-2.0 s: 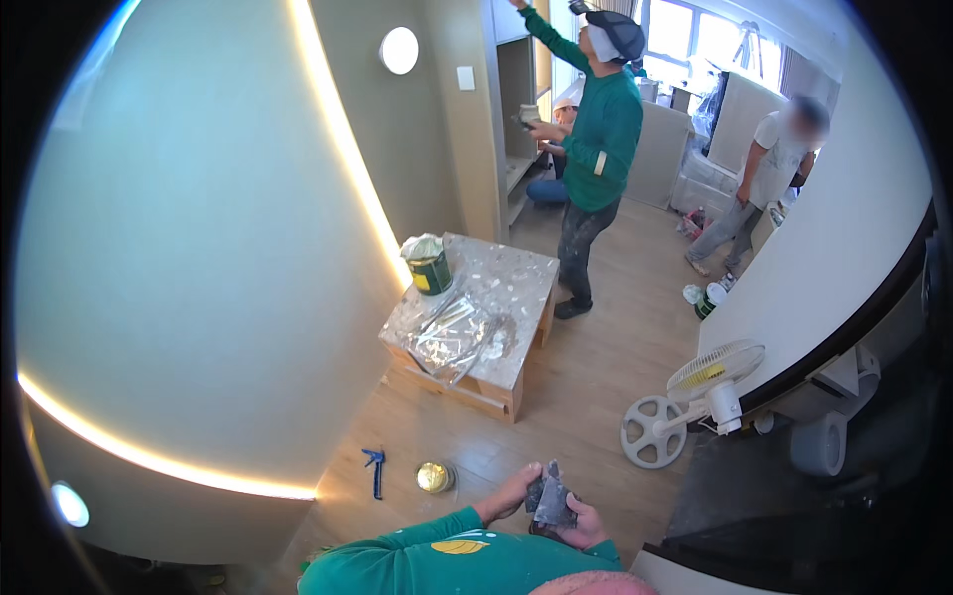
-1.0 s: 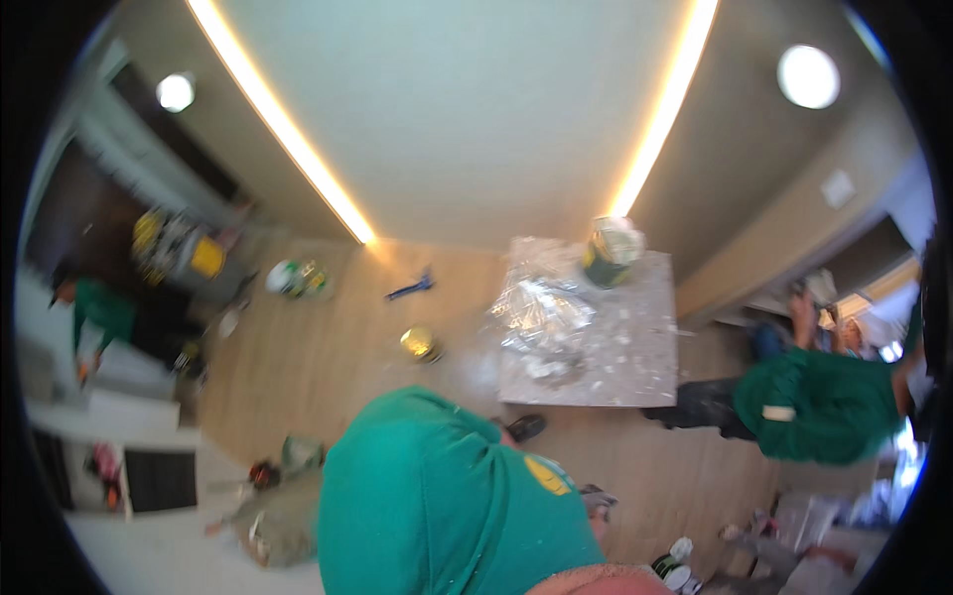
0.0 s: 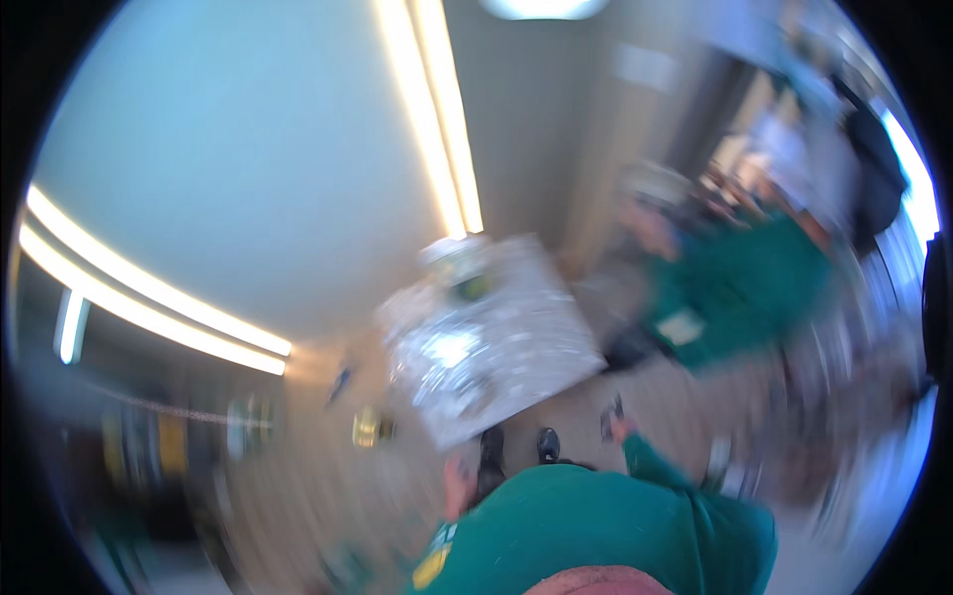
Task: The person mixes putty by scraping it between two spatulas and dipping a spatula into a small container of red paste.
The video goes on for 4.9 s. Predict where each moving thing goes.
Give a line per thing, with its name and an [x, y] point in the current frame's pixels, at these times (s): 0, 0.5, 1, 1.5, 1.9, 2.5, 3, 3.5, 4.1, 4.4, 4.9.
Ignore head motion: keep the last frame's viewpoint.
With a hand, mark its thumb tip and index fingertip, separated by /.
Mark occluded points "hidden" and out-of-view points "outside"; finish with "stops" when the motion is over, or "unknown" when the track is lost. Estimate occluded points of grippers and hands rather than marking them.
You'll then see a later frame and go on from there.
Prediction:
putty-smeared metal spatula: [610, 419] [874, 352] [608, 439] [461, 407] [399, 432] [397, 451] [389, 452] [391, 443] [414, 439] [404, 440] [463, 434]
dark metal spatula: [615, 415] [877, 352] [619, 444] [494, 419] [465, 407] [429, 441] [423, 441] [429, 433] [443, 421] [447, 464] [508, 462]
left hand: [475, 466]/[469, 458] [480, 409]/[482, 401] [471, 377]/[504, 383] [442, 406]/[475, 380] [396, 427]/[404, 421] [391, 445]/[398, 443] [386, 447]/[391, 442] [390, 441]/[394, 434] [413, 436]/[419, 430] [393, 434]/[397, 428] [494, 475]/[494, 472]
right hand: [620, 391]/[625, 391] [862, 352]/[855, 368] [624, 435]/[620, 432] [501, 402]/[486, 399] [463, 408]/[458, 409] [419, 453]/[416, 449] [411, 453]/[405, 440] [418, 443]/[413, 428] [433, 435]/[426, 419] [444, 459]/[439, 452] [521, 452]/[520, 446]

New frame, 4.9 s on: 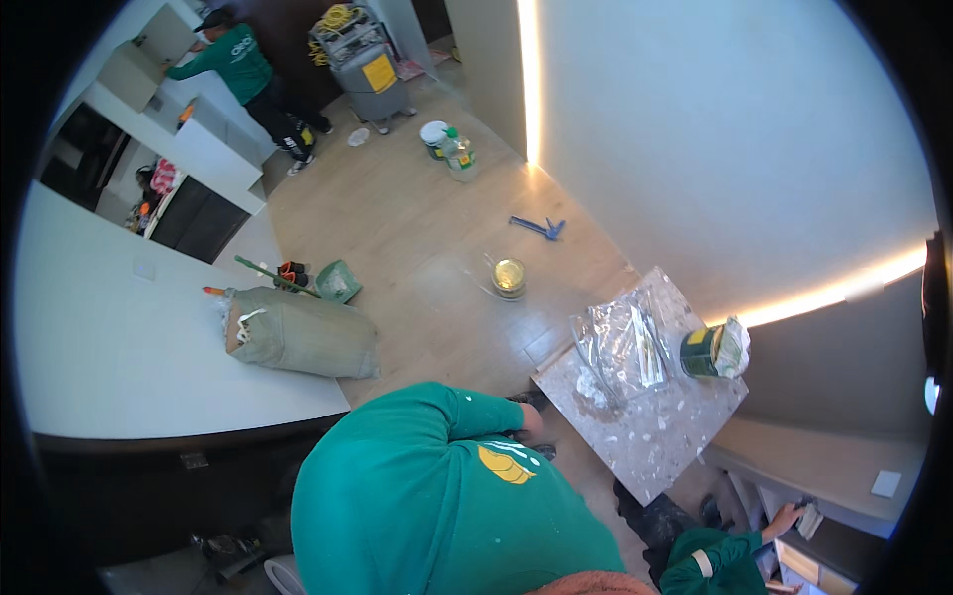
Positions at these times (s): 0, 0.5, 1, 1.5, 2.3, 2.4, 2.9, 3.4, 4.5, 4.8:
putty-smeared metal spatula: [584, 424] [589, 451] [581, 545] outside outside outside outside outside outside outside
dark metal spatula: [542, 451] [581, 464] [559, 536] outside outside outside outside outside outside outside
left hand: [520, 436]/[522, 434] [592, 449]/[593, 442] [592, 542]/[597, 545] outside outside outside outside outside outside outside
right hand: [558, 462]/[561, 456] [593, 462]/[588, 458] [576, 536]/[578, 526] outside outside outside outside outside outside outside

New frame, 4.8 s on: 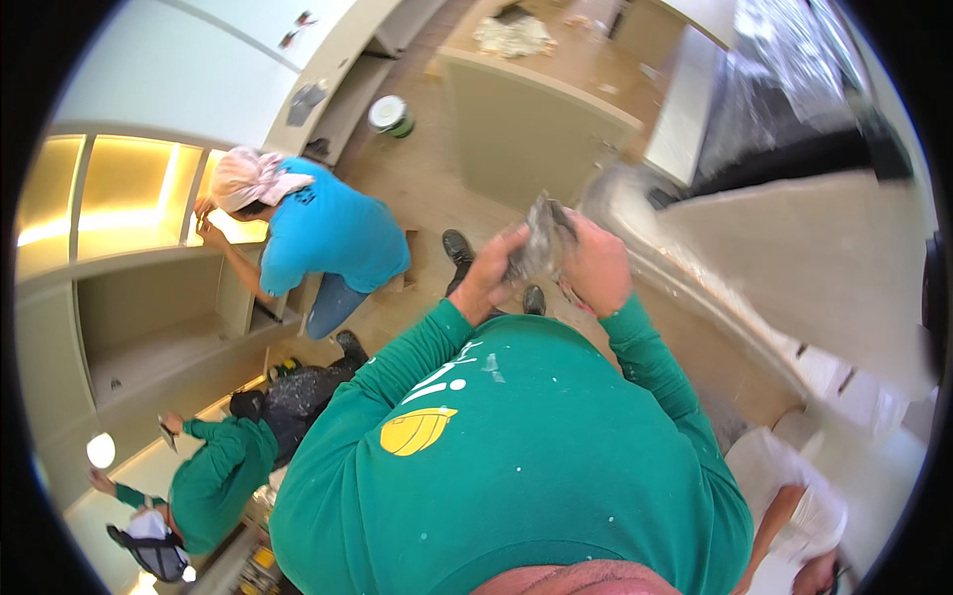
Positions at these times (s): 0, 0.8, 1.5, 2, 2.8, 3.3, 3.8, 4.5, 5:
putty-smeared metal spatula: [532, 245] [418, 145] [331, 82] [363, 7] outside outside outside outside outside
dark metal spatula: [561, 228] [422, 127] [344, 57] outside outside outside outside stops
left hand: [525, 230]/[537, 233] [401, 154]/[406, 152] [319, 67]/[324, 73] outside/[362, 3] outside outside outside outside outside
right hand: [566, 232]/[562, 211] [425, 109]/[432, 132] [367, 34]/[366, 54] outside/[402, 2] outside outside outside stops

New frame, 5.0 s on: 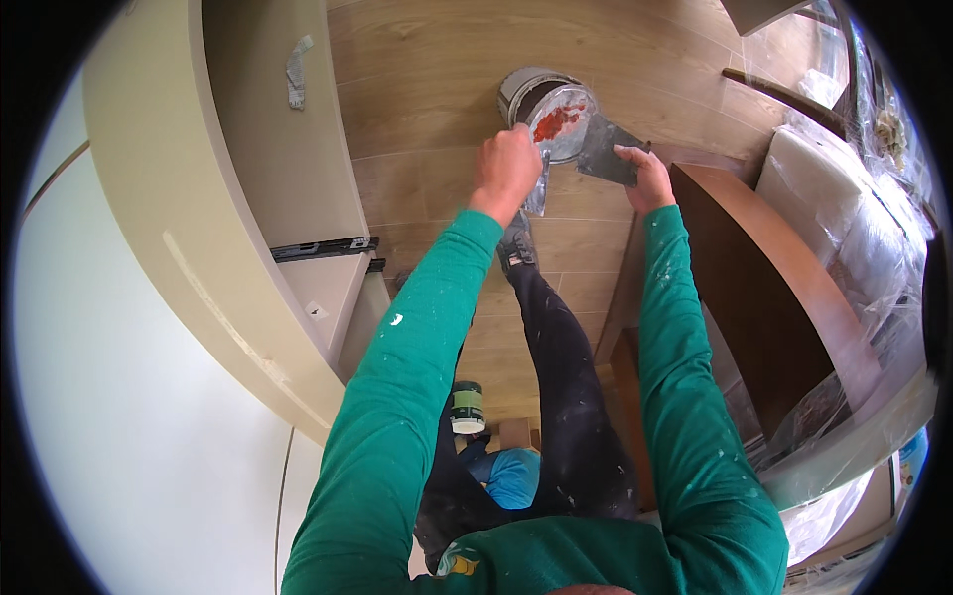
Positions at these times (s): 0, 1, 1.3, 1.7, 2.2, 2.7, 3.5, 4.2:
putty-smeared metal spatula: [536, 184] [551, 198] [507, 236] [465, 285] [465, 303] [462, 259] [519, 178] outside
dark metal spatula: [612, 152] [662, 144] [641, 134] [557, 115] [551, 94] [582, 109] [692, 176] hidden
round can lid with red paste: [561, 122] [564, 124] [521, 157] [466, 206] [467, 221] [463, 185] [567, 111] hidden
left hand: [530, 145]/[521, 145] [544, 154]/[533, 158] [484, 194]/[477, 201] [433, 250]/[430, 259] [433, 271]/[432, 280] [434, 224]/[429, 231] [518, 137]/[501, 133] unknown
right hand: [623, 147]/[614, 144] [666, 139]/[660, 137] [644, 132]/[639, 130] [557, 114]/[563, 112] [546, 100]/[556, 98] [591, 123]/[590, 110] [689, 218]/[703, 192] unknown

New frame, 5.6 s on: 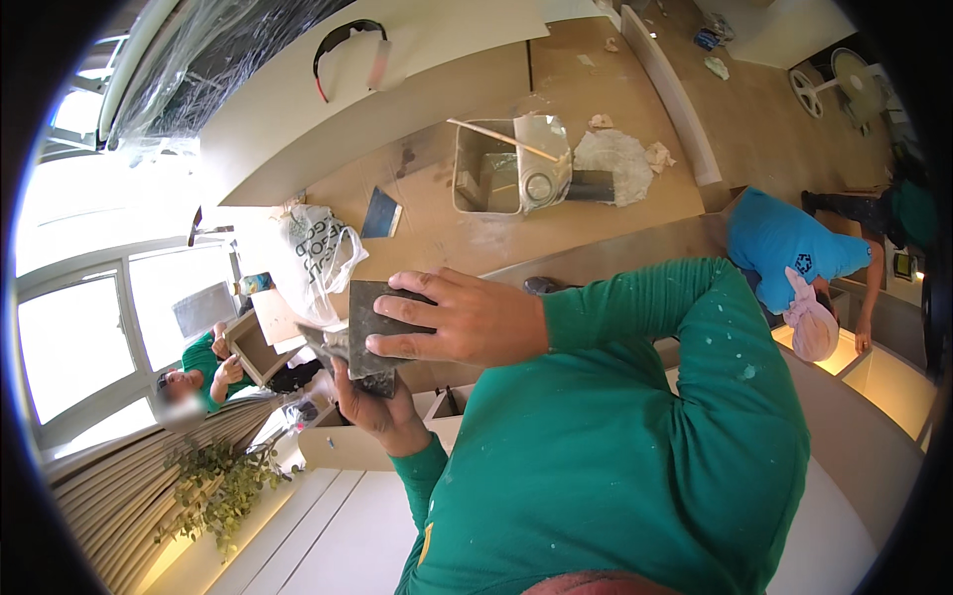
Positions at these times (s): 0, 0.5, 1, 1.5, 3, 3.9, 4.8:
putty-smeared metal spatula: [354, 366] [433, 355] [410, 375] [379, 410] [382, 506] [376, 503] [464, 421]
dark metal spatula: [387, 326] [416, 272] [351, 333] [339, 398] [352, 506] [359, 512] [389, 353]
blue scraper blade: [381, 214] [381, 214] [381, 214] [381, 214] [267, 319] hidden hidden
left hand: [333, 364]/[333, 333] [406, 376]/[400, 333] [391, 390]/[384, 365] [355, 414]/[338, 387] [379, 517]/[372, 502] [375, 515]/[377, 503] [461, 428]/[464, 414]
right hand: [432, 353]/[377, 341] [455, 259]/[418, 248] [597, 159]/[591, 148] [640, 175]/[641, 168] [272, 317]/[274, 311] [286, 453]/[298, 459] [385, 354]/[383, 349]

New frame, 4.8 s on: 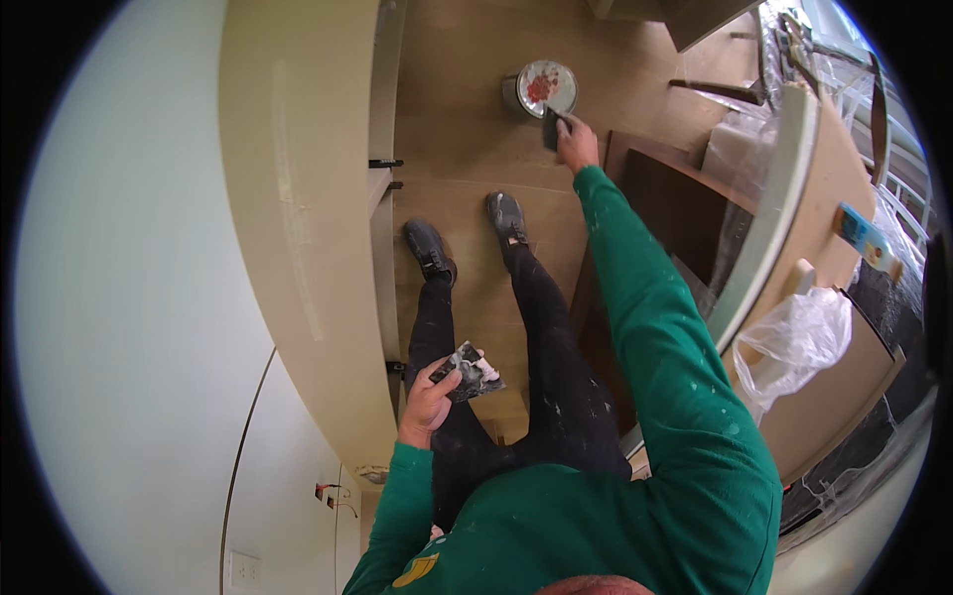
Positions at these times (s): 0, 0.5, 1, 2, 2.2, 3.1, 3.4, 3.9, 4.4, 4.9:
putty-smeared metal spatula: [469, 373] [469, 384] [473, 389] [470, 391] [466, 342] outside outside outside outside outside
dark metal spatula: [552, 126] [546, 113] [546, 110] [555, 116] [564, 129] hidden hidden outside outside outside
left hand: [458, 373]/[470, 354] [459, 383]/[472, 370] [461, 392]/[475, 373] [460, 392]/[472, 369] [448, 341]/[456, 317] outside outside outside outside outside

